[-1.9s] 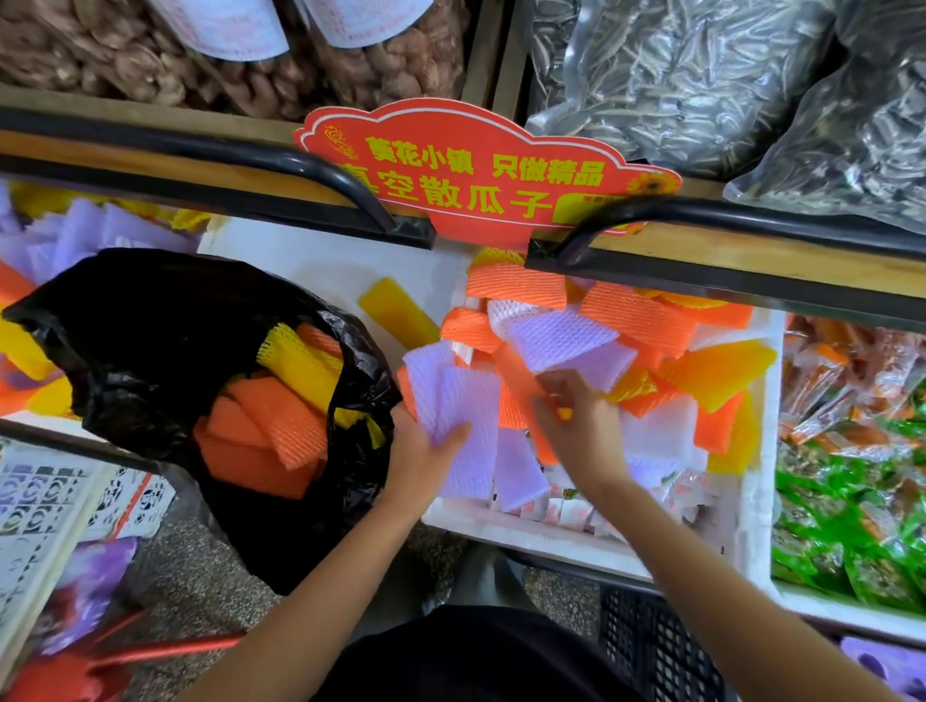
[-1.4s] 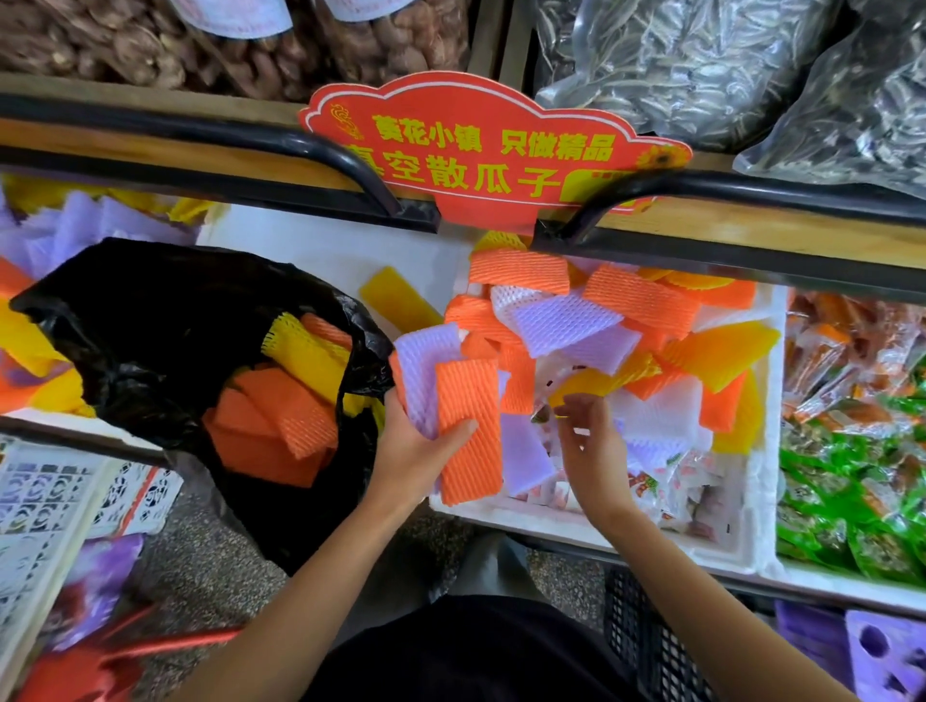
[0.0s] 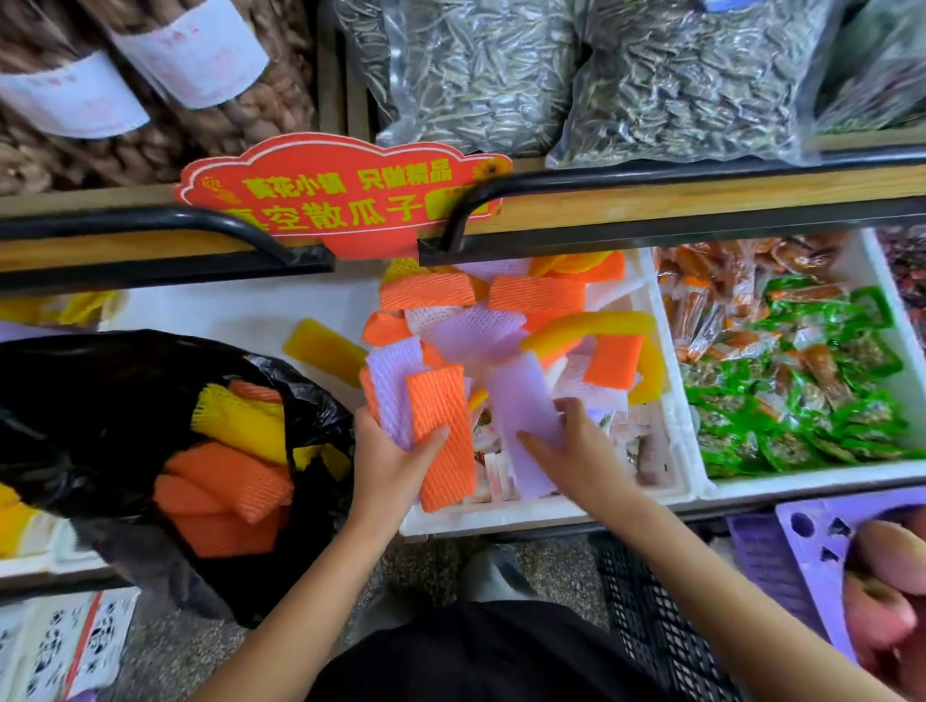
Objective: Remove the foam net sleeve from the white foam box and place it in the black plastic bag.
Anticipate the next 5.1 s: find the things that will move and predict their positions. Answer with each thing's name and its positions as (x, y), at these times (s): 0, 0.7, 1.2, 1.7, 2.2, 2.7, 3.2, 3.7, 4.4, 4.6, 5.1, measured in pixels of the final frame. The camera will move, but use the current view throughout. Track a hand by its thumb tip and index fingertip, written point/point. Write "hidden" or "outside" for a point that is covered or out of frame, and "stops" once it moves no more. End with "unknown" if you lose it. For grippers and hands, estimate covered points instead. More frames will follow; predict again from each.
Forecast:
bunch of purple and orange foam sleeves: (422, 417) (178, 428) (182, 409) (237, 432) (225, 464) stops
bunch of purple, orange and white foam sleeves: (475, 333) (475, 333) (475, 333) (475, 333) (475, 333) (447, 335) (472, 365) (497, 416) (534, 429) (507, 437) (451, 460)
left hand: (446, 429)/(393, 407) (150, 454)/(80, 428) (119, 474)/(49, 418) (180, 459)/(195, 414) (394, 380)/(400, 346) (393, 359)/(387, 346) (474, 354)/(469, 359) (505, 415)/(486, 398) (543, 418)/(525, 397) (515, 437)/(501, 409) (461, 445)/(447, 442)
right hand: (516, 435)/(540, 408) (193, 481)/(202, 419) (225, 421)/(222, 386) (258, 459)/(253, 419) (509, 385)/(505, 339) (484, 359)/(467, 333) (480, 386)/(472, 353) (605, 368)/(636, 344) (559, 431)/(554, 403) (580, 390)/(598, 350) (605, 402)/(616, 385)

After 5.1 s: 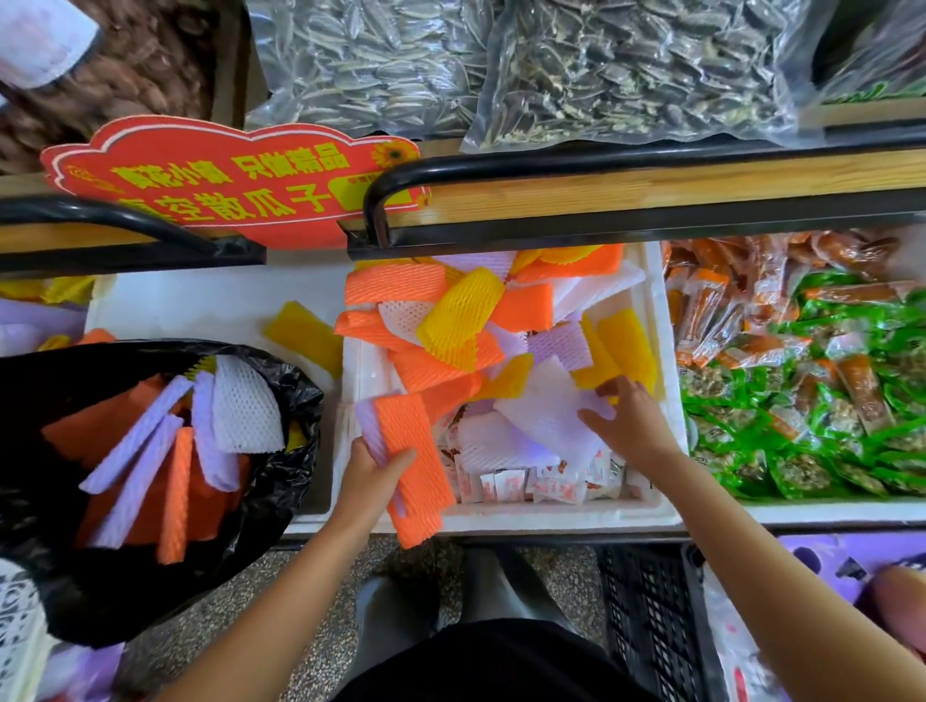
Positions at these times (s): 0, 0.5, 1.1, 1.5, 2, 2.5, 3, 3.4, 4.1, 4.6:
black plastic bag: (145, 478) (145, 478) (145, 478) (145, 478) (104, 462) (120, 415) (186, 408) (139, 421) stops
bunch of purple, orange and white foam sleeves: (405, 463) (439, 421) (229, 392) (117, 386) (130, 357) (83, 419) (141, 411) stops
bunch of orange, yellow and purple foam sleeves: hidden hidden (443, 389) (443, 389) (443, 389) (443, 389) (443, 389) (443, 389) (465, 378) (468, 396)
left hand: (416, 449)/(402, 444) (422, 418)/(406, 404) (192, 415)/(211, 396) outside outside outside outside (332, 432)/(342, 398) (451, 397)/(440, 359) (459, 421)/(446, 419)
right hand: (581, 410)/(598, 391) (474, 458)/(493, 400) (187, 489)/(246, 396) (58, 475)/(124, 363) (99, 407)/(117, 335) (41, 480)/(40, 431) (120, 446)/(121, 426) (455, 419)/(479, 376) (518, 345)/(514, 339) (567, 460)/(544, 439)

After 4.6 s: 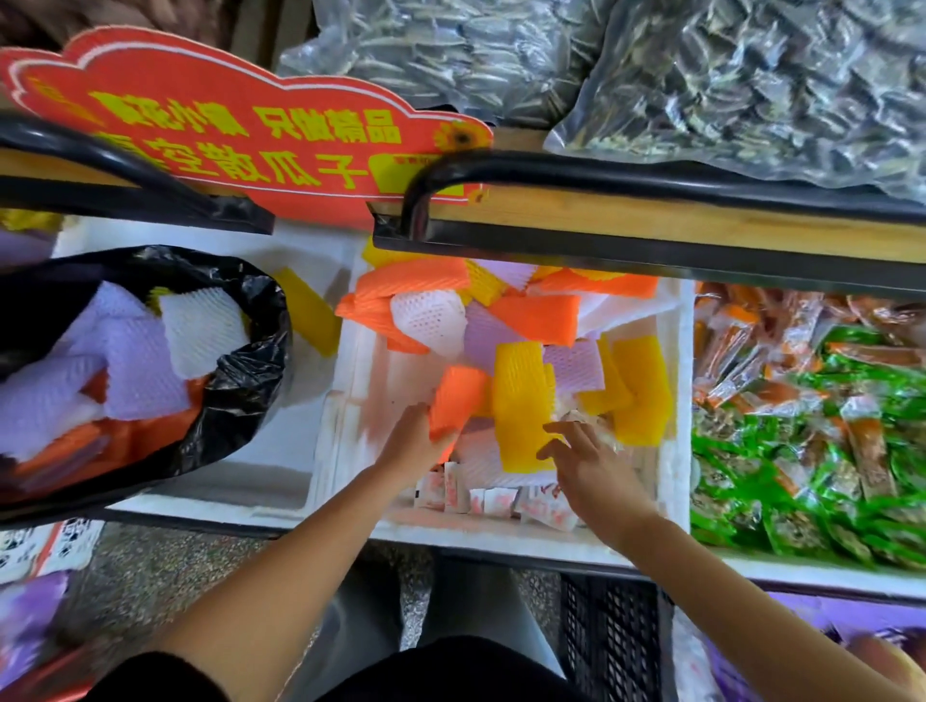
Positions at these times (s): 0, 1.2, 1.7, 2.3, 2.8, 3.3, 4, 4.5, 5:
black plastic bag: (130, 379) (130, 379) (130, 379) (130, 379) (130, 379) (130, 379) (136, 346) (190, 350) (101, 377)
bunch of orange, yellow and purple foam sleeves: (470, 402) (453, 422) (416, 447) (432, 453) (358, 369) (124, 335) (34, 316) (46, 359) (56, 357)
left hand: (457, 427)/(442, 422) (448, 415)/(438, 395) (411, 442)/(405, 428) (429, 444)/(407, 440) (265, 408)/(322, 364) outside outside outside (340, 371)/(350, 318)
right hand: (566, 487)/(546, 463) (541, 454)/(556, 424) (529, 482)/(566, 406) (541, 446)/(577, 421) (283, 505)/(389, 381) (72, 432)/(96, 340) (20, 343)/(2, 273) (15, 368)/(32, 318) (482, 405)/(517, 374)

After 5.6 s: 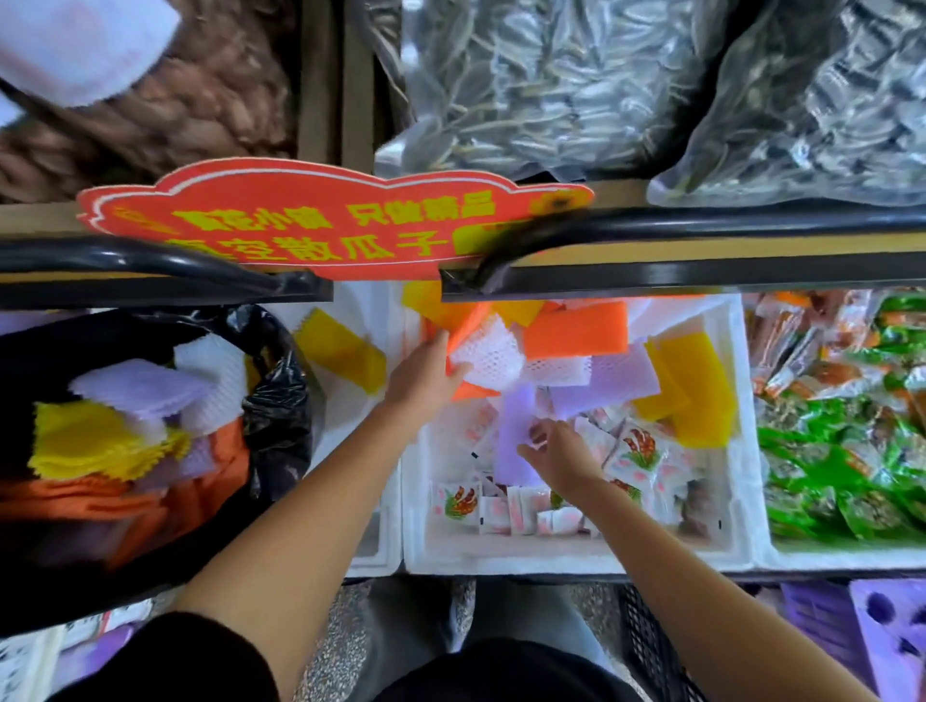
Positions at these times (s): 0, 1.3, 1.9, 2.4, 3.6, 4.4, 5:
black plastic bag: (145, 463) (145, 463) (145, 463) (145, 463) (145, 463) (226, 409) (173, 451)
bunch of orange, white and yellow foam sleeves: (477, 347) (478, 433) (526, 421) (535, 434) (312, 499) (95, 481) (67, 453)
left hand: (467, 362)/(446, 336) (497, 447)/(477, 427) (552, 435)/(503, 423) (553, 454)/(528, 430) (240, 574)/(275, 506) outside outside
right hand: (521, 444)/(531, 437) (599, 340)/(586, 317) (558, 484)/(543, 444) (680, 411)/(714, 384) (236, 641)/(330, 487) (112, 540)/(110, 448) (86, 496)/(81, 428)

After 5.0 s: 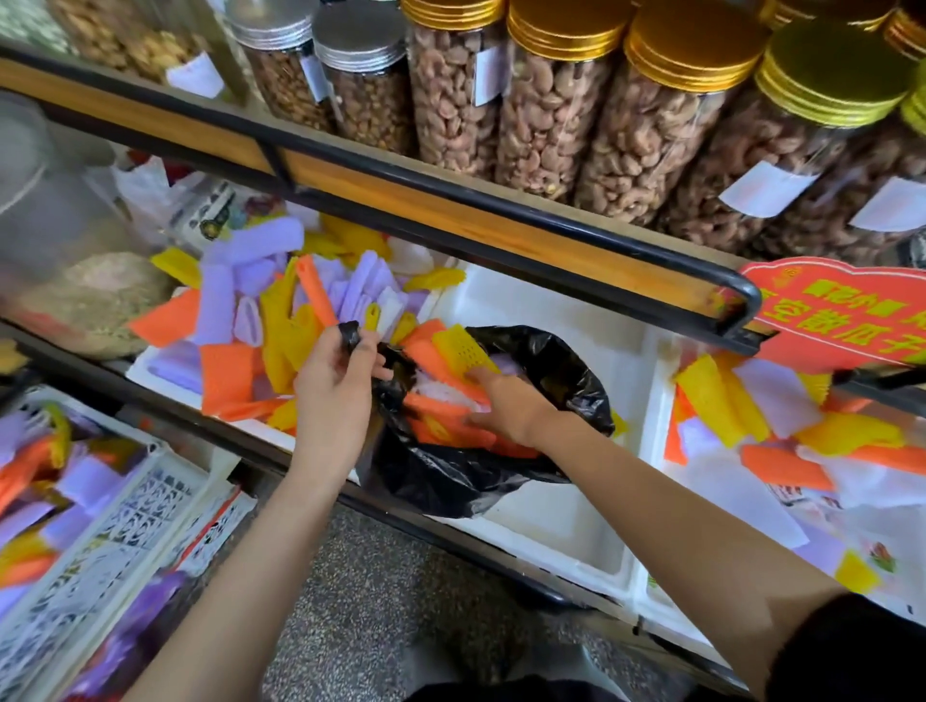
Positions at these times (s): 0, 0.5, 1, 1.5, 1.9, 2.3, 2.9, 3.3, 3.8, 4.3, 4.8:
black plastic bag: (477, 417) (508, 422) (475, 413) stops
bunch of orange, white and yellow foam sleeves: (449, 384) (500, 373) stops
bunch of yellow and purple foam sleeves: (719, 398) (719, 398) (719, 398) (707, 394) (729, 454) (711, 499) (745, 522) (748, 540) (730, 545) (752, 548) (797, 551)
left hand: (365, 337)/(376, 342) (550, 361)/(543, 340) (681, 442)/(662, 411) (680, 441)/(659, 417) (718, 455)/(731, 452) (691, 488)/(689, 482) (728, 495)/(707, 496) (753, 542)/(729, 522) (735, 544)/(703, 529) (771, 542)/(707, 531) (780, 545)/(730, 533)
right hand: (465, 418)/(467, 371) (650, 417)/(648, 399) (716, 450)/(732, 411) (712, 426)/(722, 399) (741, 496)/(733, 466) (748, 454)/(755, 424) (744, 519)/(744, 522) (812, 537)/(817, 515) (804, 548)/(811, 528) (829, 599)/(853, 608) (835, 563)/(831, 565)

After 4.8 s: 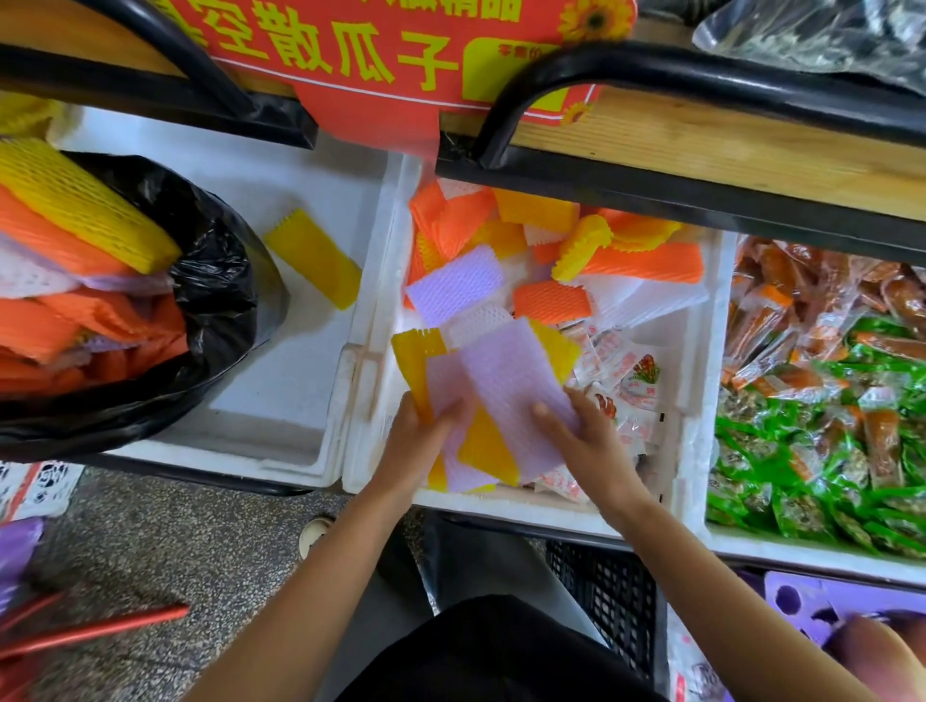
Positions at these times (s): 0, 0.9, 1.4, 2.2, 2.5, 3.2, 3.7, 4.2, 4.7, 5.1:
black plastic bag: (130, 307) (130, 307) (130, 307) (130, 307) (161, 320) (113, 311) (176, 316) stops
bunch of yellow and purple foam sleeves: (485, 402) (402, 409) (209, 298) (76, 259) (93, 272) (148, 260) (115, 268) stops
purple foam sleeve: (454, 285) (454, 285) (454, 285) (454, 285) (454, 285) (454, 285) (454, 285) (454, 285) (487, 289) (486, 326)
yellow foam sleeve: (580, 248) (580, 248) (580, 248) (580, 248) (580, 248) (580, 248) (580, 248) (580, 248) (602, 274) (553, 332)
left hand: (473, 398)/(451, 389) (410, 425)/(362, 383) (231, 331)/(102, 269) (47, 297)/outside (35, 294)/outside (73, 301)/(29, 198) (125, 312)/(121, 255) (447, 304)/(443, 257) (469, 323)/(463, 299) (505, 331)/(497, 341)
right hand: (529, 406)/(534, 408) (488, 366)/(495, 343) (364, 330)/(379, 297) (72, 328)/(59, 290) (211, 319)/(249, 264) (25, 109)/(71, 153) (343, 273)/(346, 238) (568, 290)/(552, 247) (604, 318)/(616, 276) (531, 380)/(537, 346)

